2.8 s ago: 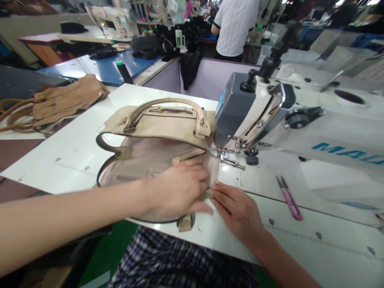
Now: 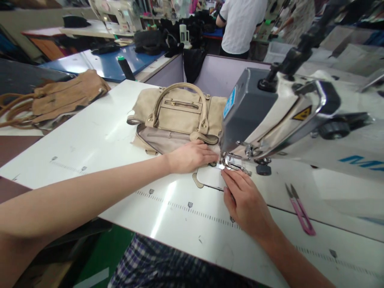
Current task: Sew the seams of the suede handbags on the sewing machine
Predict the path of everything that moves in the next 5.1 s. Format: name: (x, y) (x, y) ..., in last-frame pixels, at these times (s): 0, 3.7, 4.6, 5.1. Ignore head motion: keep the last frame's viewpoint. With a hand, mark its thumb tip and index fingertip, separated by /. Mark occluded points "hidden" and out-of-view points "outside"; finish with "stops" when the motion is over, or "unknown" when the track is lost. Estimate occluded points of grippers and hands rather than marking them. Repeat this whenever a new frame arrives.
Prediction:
beige suede handbag: (177, 124) outside stops
brown suede handbag: hidden (151, 171) (137, 188) hidden
left hand: (211, 162)/(221, 160) (137, 215)/(153, 186) (51, 258)/(64, 249) unknown
right hand: (226, 188)/(221, 172) (219, 217)/(210, 205) (128, 256)/(96, 232) unknown

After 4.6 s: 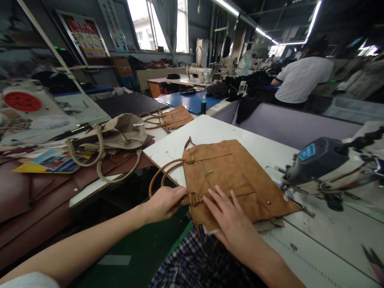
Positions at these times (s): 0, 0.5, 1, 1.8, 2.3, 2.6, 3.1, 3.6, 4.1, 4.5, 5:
brown suede handbag: (231, 182) (211, 181) (207, 195) (213, 202) (208, 190) (212, 189) (213, 190) (217, 189) (212, 191) stops
left hand: (180, 202)/(186, 200) outside (253, 184)/(250, 177) (253, 179)/(238, 176) (243, 175)/(257, 184) (263, 186)/(257, 183) (251, 184)/(258, 183) unknown
right hand: (221, 220)/(205, 198) (260, 138)/(239, 132) (251, 183)/(249, 183) (261, 203)/(265, 196) (266, 209)/(255, 202) (266, 222)/(258, 202) (266, 219)/(257, 213) (261, 216)/(247, 209) (259, 238)/(247, 225) (258, 242)/(242, 223) (258, 241)/(242, 235)

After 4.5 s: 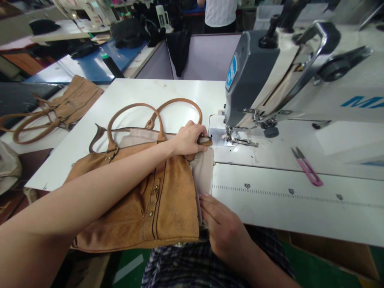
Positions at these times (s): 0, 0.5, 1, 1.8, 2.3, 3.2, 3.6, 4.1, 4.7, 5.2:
brown suede handbag: (141, 194) (144, 196) (167, 164) (171, 171) (169, 165) (155, 182) (163, 187) (166, 187) (166, 188) (171, 195)
right hand: (211, 219)/(191, 209) (210, 219)/(195, 220) (226, 184)/(217, 190) (231, 189)/(218, 188) (234, 184)/(217, 184) (221, 212)/(208, 204) (225, 216)/(212, 210) (222, 223)/(212, 218) (227, 230)/(211, 219) (237, 234)/(221, 224)

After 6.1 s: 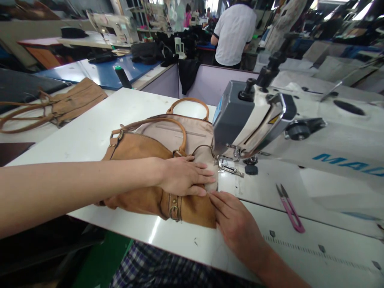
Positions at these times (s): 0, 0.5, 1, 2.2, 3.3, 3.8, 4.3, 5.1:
brown suede handbag: (162, 170) (165, 157) (161, 163) (152, 175) (147, 178) (152, 172) (156, 161) (145, 180)
left hand: (207, 195)/(217, 181) (195, 158)/(194, 162) (167, 232)/(172, 231) (182, 197)/(192, 187) (189, 190)/(212, 185) (190, 176)/(212, 175) (192, 165)/(214, 160) (193, 184)/(208, 171)
right hand: (215, 210)/(203, 203) (214, 193)/(203, 185) (211, 192)/(202, 182) (215, 209)/(210, 191) (213, 211)/(203, 205) (214, 198)/(203, 193) (216, 183)/(207, 178) (209, 206)/(201, 204)

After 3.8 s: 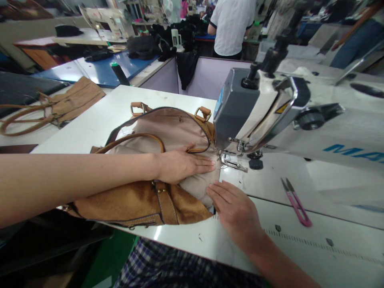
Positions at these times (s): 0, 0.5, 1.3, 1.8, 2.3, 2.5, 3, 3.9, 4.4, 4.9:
brown suede handbag: (153, 170) (157, 159) (147, 178) (148, 181) (156, 163) (157, 168) (158, 171) (160, 166) (166, 174) (160, 165)
left hand: (192, 173)/(214, 170) (194, 161)/(216, 156) (195, 180)/(210, 167) (191, 184)/(216, 174) (202, 169)/(209, 165) (209, 246)/(201, 216) (188, 260)/(209, 211) (176, 205)/(177, 188) (173, 218)/(205, 203) unknown
right hand: (217, 194)/(205, 189) (219, 179)/(209, 174) (212, 202)/(204, 200) (217, 204)/(208, 202) (218, 189)/(208, 183) (219, 196)/(206, 184) (217, 235)/(205, 227) (173, 174)/(172, 178) (221, 232)/(208, 225) (209, 229)/(200, 221)

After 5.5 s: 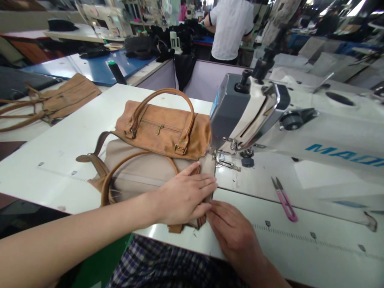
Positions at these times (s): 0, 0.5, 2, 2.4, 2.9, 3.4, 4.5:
brown suede handbag: (159, 158) (163, 152) (164, 128) outside (95, 188) (35, 179) (102, 220)
left hand: (213, 209)/(221, 191) (193, 203)/(198, 199) (134, 161)/(127, 154) (118, 164)/(128, 148) (143, 172)/(141, 158) (84, 114)/(81, 118) (183, 165)/(176, 162)
right hand: (213, 219)/(203, 213) (218, 208)/(205, 196) (203, 193)/(195, 175) (172, 174)/(166, 160) (199, 223)/(189, 203) (140, 215)/(130, 225) (163, 284)/(142, 272)

